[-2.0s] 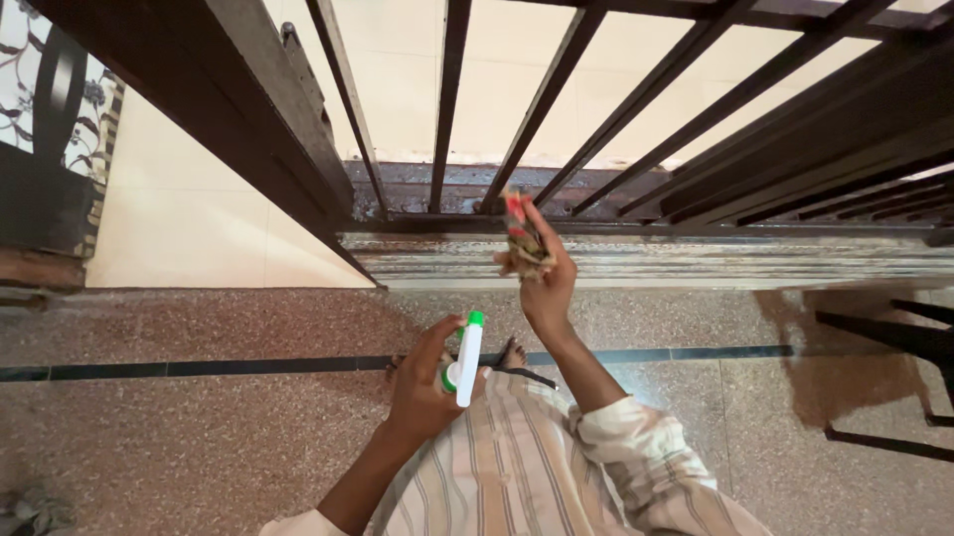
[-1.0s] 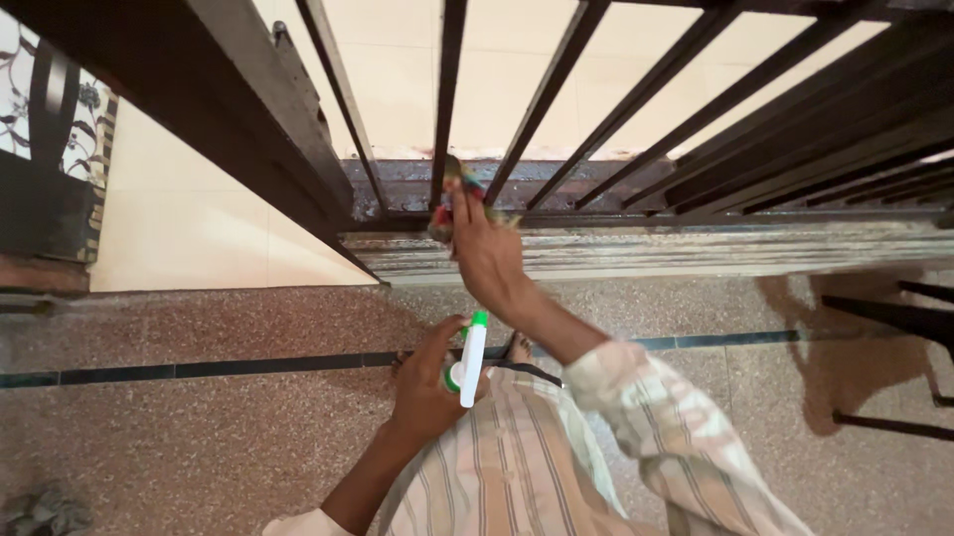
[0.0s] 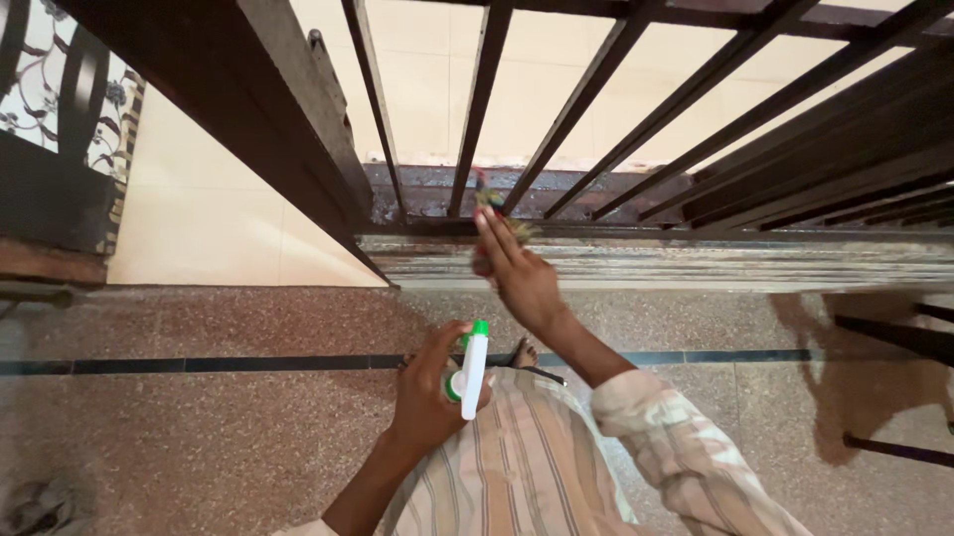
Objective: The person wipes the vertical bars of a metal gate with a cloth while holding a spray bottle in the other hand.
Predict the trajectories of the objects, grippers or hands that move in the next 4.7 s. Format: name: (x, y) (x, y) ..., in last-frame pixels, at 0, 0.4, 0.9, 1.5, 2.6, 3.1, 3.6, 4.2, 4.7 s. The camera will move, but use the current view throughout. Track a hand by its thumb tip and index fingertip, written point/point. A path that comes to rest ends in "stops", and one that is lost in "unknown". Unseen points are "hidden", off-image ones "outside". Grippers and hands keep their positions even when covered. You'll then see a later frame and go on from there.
multicolored patterned cloth: (496, 213) (522, 240) (527, 234) (496, 234) (471, 231) (469, 222) (422, 200) (489, 223) (475, 221)
left hand: (483, 383)/(463, 327) (497, 384)/(478, 325) (503, 389)/(488, 328) (493, 392)/(473, 331) (490, 396)/(470, 335) (485, 397)/(466, 341) (480, 395)/(457, 335) (484, 397)/(469, 340) (482, 398)/(462, 341)
right hand: (500, 274)/(485, 217) (535, 260)/(552, 208) (532, 256)/(517, 209) (487, 252)/(491, 220) (464, 239)/(482, 184) (468, 231)/(476, 187) (419, 257)/(407, 238) (474, 259)/(499, 214) (459, 235)/(469, 202)

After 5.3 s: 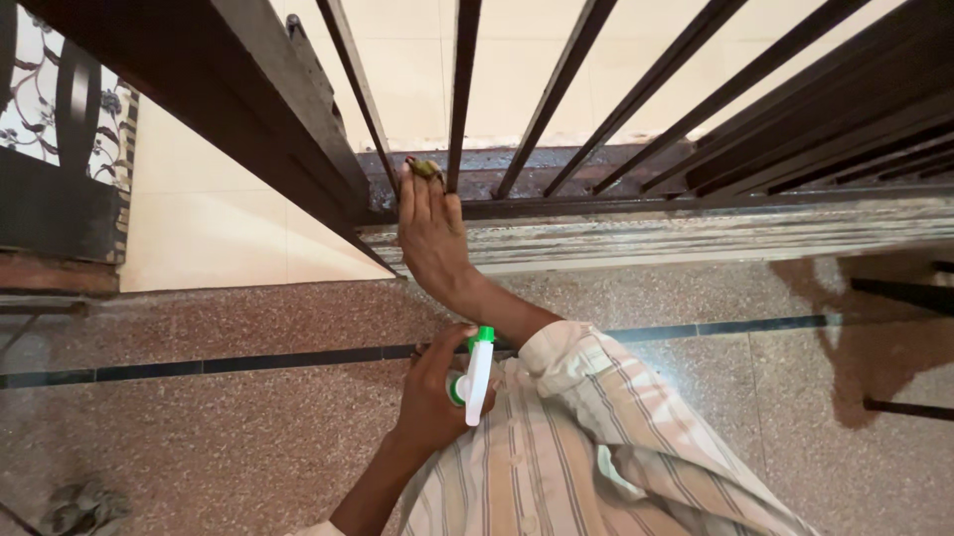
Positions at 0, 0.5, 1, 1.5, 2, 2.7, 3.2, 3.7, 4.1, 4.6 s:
spray bottle with white and green trigger head: (473, 383) (462, 384) (466, 379) (428, 368) (433, 371) (444, 374) (452, 373) (453, 373) (439, 368) (434, 369)
multicolored patterned cloth: (423, 170) (451, 145) (418, 176) (397, 175) (457, 205) (451, 207) (437, 43) (426, 184) (486, 235) (395, 89)
left hand: (492, 389)/(470, 330) (486, 387)/(458, 332) (489, 382)/(461, 322) (456, 367)/(425, 313) (456, 373)/(427, 317) (466, 377)/(438, 322) (475, 377)/(445, 319) (475, 381)/(447, 322) (460, 374)/(428, 317) (458, 372)/(423, 313)
right hand: (416, 225)/(413, 172) (447, 219)/(453, 192) (448, 237)/(427, 199) (386, 219)/(402, 180) (457, 224)/(461, 165) (446, 212)/(435, 197) (447, 41)/(432, 18) (417, 190)/(423, 157) (493, 246)/(484, 212) (395, 135)/(425, 71)

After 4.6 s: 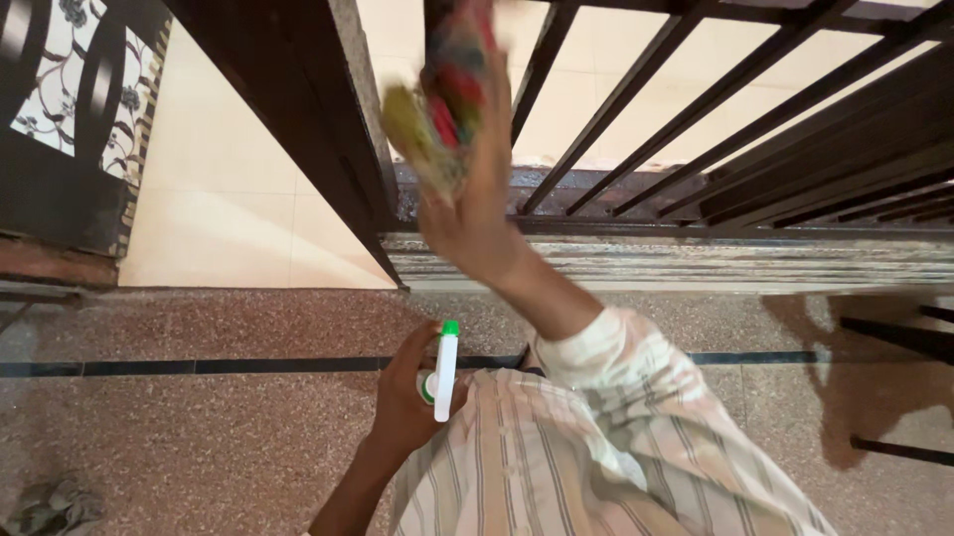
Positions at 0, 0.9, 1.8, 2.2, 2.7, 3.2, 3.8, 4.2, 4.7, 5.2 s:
spray bottle with white and green trigger head: (441, 378) (432, 384) (471, 346) (437, 343) (439, 364) (415, 368) (396, 383) (402, 382) (402, 387) (412, 381)
multicolored patterned cloth: (443, 104) (426, 166) (514, 289) (506, 308) (542, 328) (476, 199) (440, 89) (456, 79) (451, 180) (508, 74)
left hand: (464, 384)/(435, 322) (456, 386)/(421, 330) (497, 376)/(492, 310) (466, 360)/(463, 292) (470, 388)/(475, 321) (449, 380)/(437, 311) (433, 394)/(420, 335) (438, 393)/(427, 340) (437, 392)/(426, 342) (446, 397)/(435, 352)
right hand: (434, 146)/(476, 90) (418, 190)/(418, 146) (537, 281)/(518, 278) (539, 305)/(526, 319) (581, 318)/(589, 333) (470, 203)/(475, 176) (466, 16)/(469, 48) (477, 67)/(477, 21) (455, 169)/(451, 157) (513, 83)/(533, 24)

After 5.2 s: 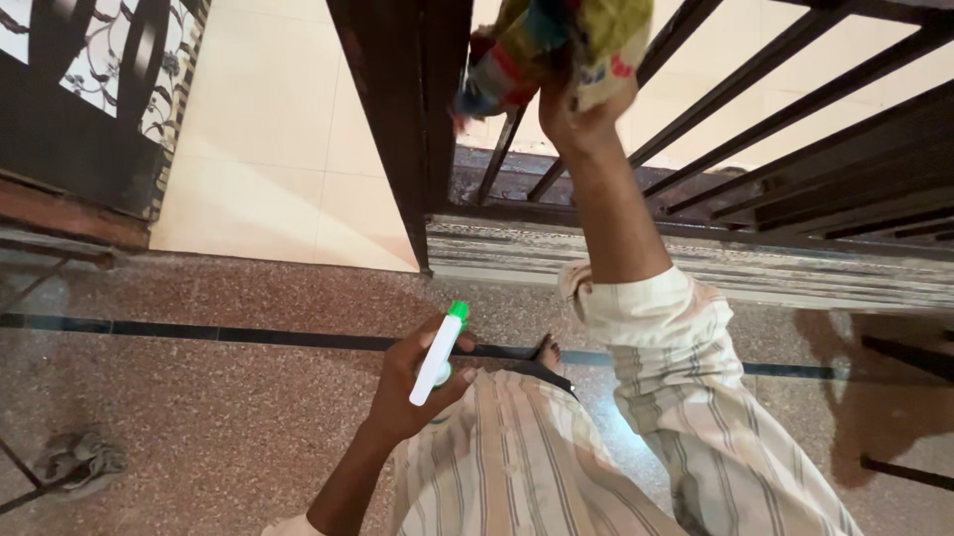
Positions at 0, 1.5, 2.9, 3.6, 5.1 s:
spray bottle with white and green trigger head: (438, 359) (438, 361) (431, 333) (446, 341) (436, 344)
multicolored patterned cloth: (555, 52) hidden (611, 207) (611, 70) (503, 171)
left hand: (471, 377)/(463, 331) (471, 374)/(458, 313) (461, 352)/(455, 300) (474, 359)/(474, 302) (468, 358)/(459, 306)

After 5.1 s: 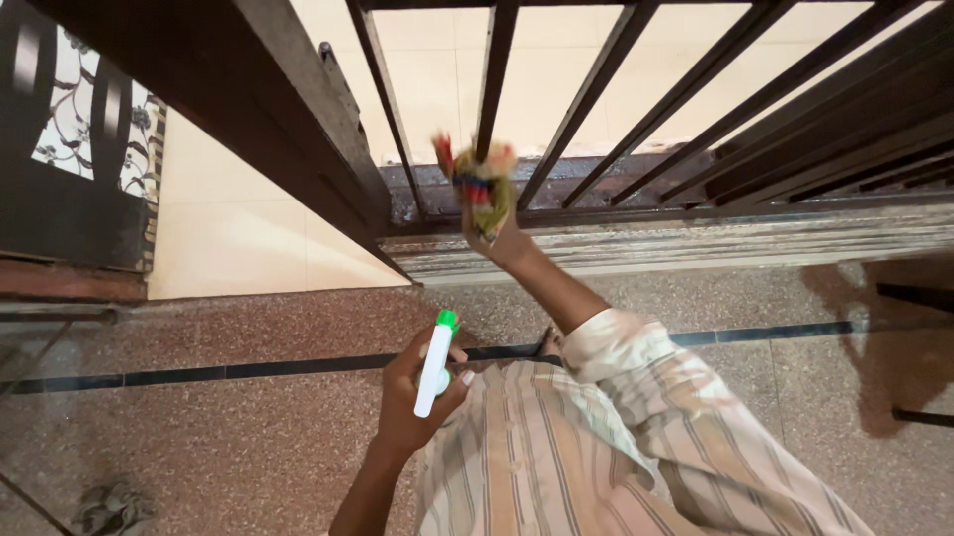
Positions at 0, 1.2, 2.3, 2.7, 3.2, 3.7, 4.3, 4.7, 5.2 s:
spray bottle with white and green trigger head: (435, 369) (465, 355) (494, 357) (499, 358) (508, 360) (509, 362) (514, 365) (509, 366) (522, 364)
multicolored patterned cloth: (480, 186) (525, 188) (584, 177) (563, 200) (602, 142) (547, 221) (775, 123) (610, 203) (768, 103)
left hand: (468, 378)/(453, 328) (493, 373)/(482, 313) (516, 378)/(512, 312) (519, 379)/(514, 311) (525, 379)/(523, 313) (526, 381)/(525, 315) (532, 386)/(531, 318) (528, 384)/(525, 317) (536, 384)/(538, 318)
right hand: (459, 180)/(453, 167) (515, 173)/(500, 172) (560, 144)/(555, 152) (552, 204)/(552, 181) (548, 171)/(552, 152) (536, 245)/(540, 230) (700, 178)/(728, 152) (589, 212)/(590, 179) (773, 118)/(774, 78)

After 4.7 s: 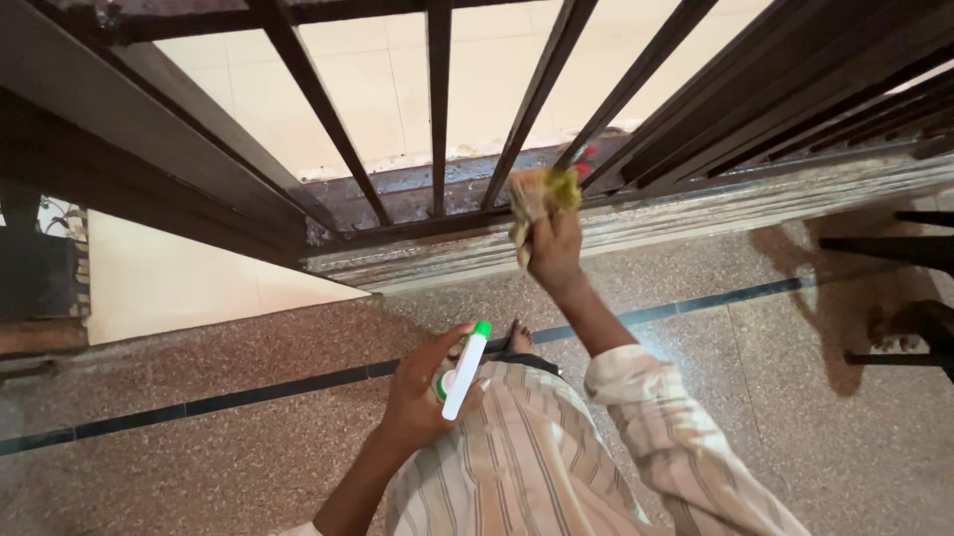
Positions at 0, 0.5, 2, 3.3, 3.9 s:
spray bottle with white and green trigger head: (461, 375) (473, 372) (515, 323) (527, 333) (533, 332)
multicolored patterned cloth: (544, 198) (671, 88) (567, 96) (713, 100) (551, 205)
left hand: (482, 391)/(470, 325) (490, 390)/(483, 323) (539, 333)/(522, 273) (545, 346)/(534, 285) (550, 345)/(540, 281)
right hand: (526, 209)/(521, 176) (676, 103)/(674, 63) (597, 130)/(608, 96) (660, 119)/(693, 86) (517, 218)/(525, 193)

